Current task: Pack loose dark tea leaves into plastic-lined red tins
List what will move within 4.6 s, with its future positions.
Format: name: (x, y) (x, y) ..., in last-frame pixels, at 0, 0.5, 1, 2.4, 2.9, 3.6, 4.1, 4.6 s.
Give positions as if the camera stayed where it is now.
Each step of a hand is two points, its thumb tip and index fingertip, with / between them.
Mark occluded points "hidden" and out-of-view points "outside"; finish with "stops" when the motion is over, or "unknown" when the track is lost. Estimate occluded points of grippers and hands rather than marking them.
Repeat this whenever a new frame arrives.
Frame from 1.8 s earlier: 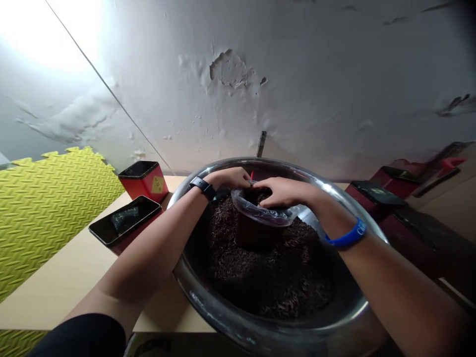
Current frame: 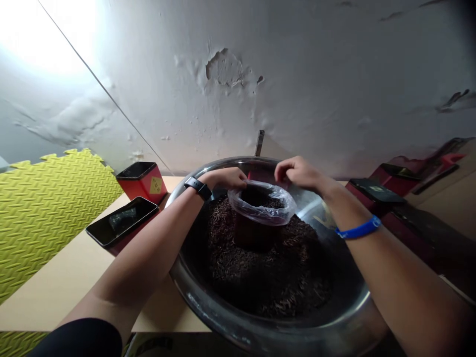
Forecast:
left hand: (244, 189)/(241, 190) (244, 189)/(244, 192) (245, 190)/(242, 192) (247, 190)/(244, 193) (252, 194)/(246, 194) (250, 182)/(243, 187) stops

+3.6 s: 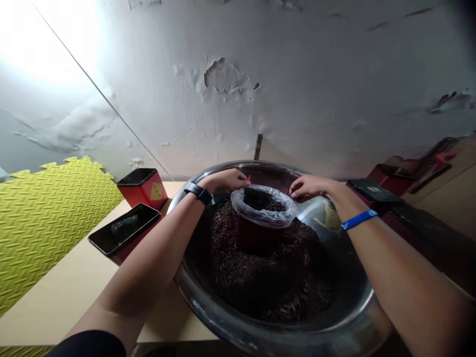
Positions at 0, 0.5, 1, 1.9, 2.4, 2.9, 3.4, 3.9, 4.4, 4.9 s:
clear plastic liner bag: (263, 205) (264, 207) (264, 206) (262, 208) (264, 206) (263, 203) (263, 200) (261, 203) (263, 193) (264, 191)
left hand: (251, 186)/(244, 191) (249, 189)/(243, 193) (249, 188)/(243, 193) (248, 189)/(241, 191) (250, 189)/(243, 193) (245, 190)/(244, 187) (251, 186)/(252, 184) (247, 194)/(254, 192) (253, 181)/(251, 175) (248, 172)/(251, 172)
right hand: (290, 198)/(290, 195) (275, 185)/(273, 188) (282, 228)/(280, 226) (285, 201)/(270, 209) (282, 182)/(269, 181) (283, 198)/(287, 199) (271, 191)/(272, 188) (278, 210)/(270, 191) (282, 181)/(288, 180) (283, 177)/(278, 178)

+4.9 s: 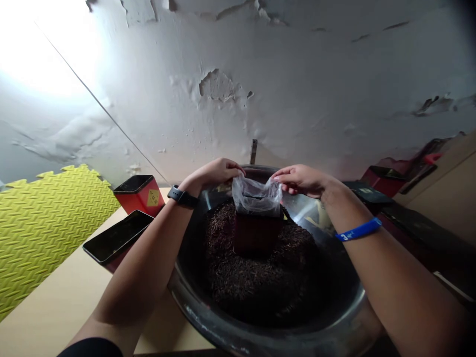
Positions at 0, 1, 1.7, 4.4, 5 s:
black tin lid: hidden hidden hidden (251, 199) (246, 208)
left hand: (241, 178)/(244, 177) (255, 202)/(260, 202) (263, 199)/(255, 202) (238, 198)/(242, 197) (243, 197)/(246, 198)
right hand: (274, 181)/(270, 183) (259, 190)/(264, 184) (255, 194)/(260, 196) (258, 214)/(246, 188) (249, 230)/(242, 198)

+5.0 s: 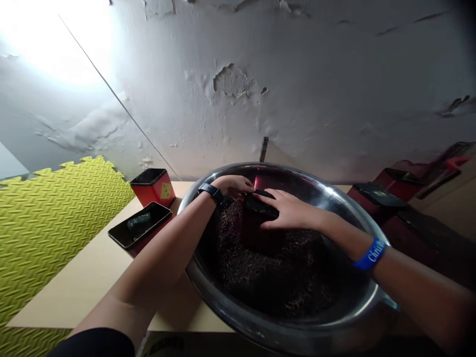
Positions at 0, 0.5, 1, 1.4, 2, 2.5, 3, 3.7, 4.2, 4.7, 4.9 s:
red tea tin with yellow label: (262, 228) (265, 231) hidden outside (398, 267) (404, 256) stops
black tin lid: (261, 205) (266, 209) hidden outside (407, 247) (405, 232) stops
open red tea tin: (141, 231) (141, 231) (141, 231) (141, 231) (141, 231) (141, 231) (150, 241) (258, 162) (282, 206) stops
left hand: (256, 194)/(258, 195) (257, 231)/(266, 194) outside outside (432, 242)/(409, 233) (263, 186)/(268, 188) unknown
right hand: (262, 227)/(255, 195) (280, 238)/(271, 199) unknown

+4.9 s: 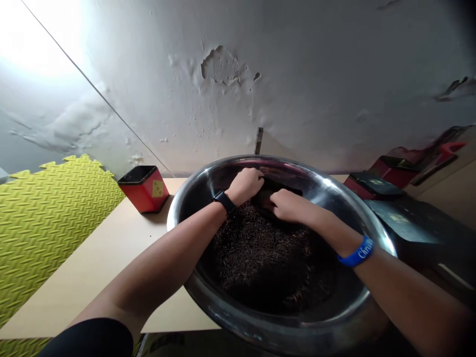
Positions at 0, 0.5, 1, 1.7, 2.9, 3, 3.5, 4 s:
clear plastic liner bag: hidden hidden hidden hidden (280, 181) (280, 179) (274, 190) (274, 182)
left hand: (262, 180)/(263, 186) (268, 184)/(268, 190) (258, 180)/(264, 179) (262, 179)/(263, 175) (265, 165)/(267, 165) (263, 166)/(264, 168) (258, 174)/(255, 181) (254, 180)/(257, 179)
right hand: (268, 205)/(268, 211) (272, 215)/(271, 212) (304, 172)/(307, 175) (281, 182)/(280, 185) (289, 179)/(291, 180) (295, 175)/(296, 177) (287, 180)/(290, 188) unknown

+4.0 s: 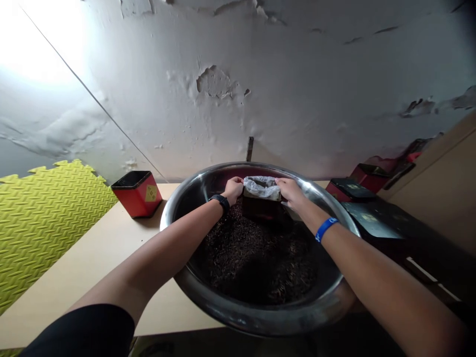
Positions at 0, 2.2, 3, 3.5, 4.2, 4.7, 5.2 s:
clear plastic liner bag: (262, 187) (270, 186) (262, 177) (264, 179) (264, 181) (265, 179) (263, 187)
left hand: (243, 186)/(246, 184) (259, 196)/(256, 178) (244, 181)/(247, 177) (252, 189)/(252, 186) (254, 187)/(253, 186) (256, 185)/(256, 186) (253, 200)/(250, 201)

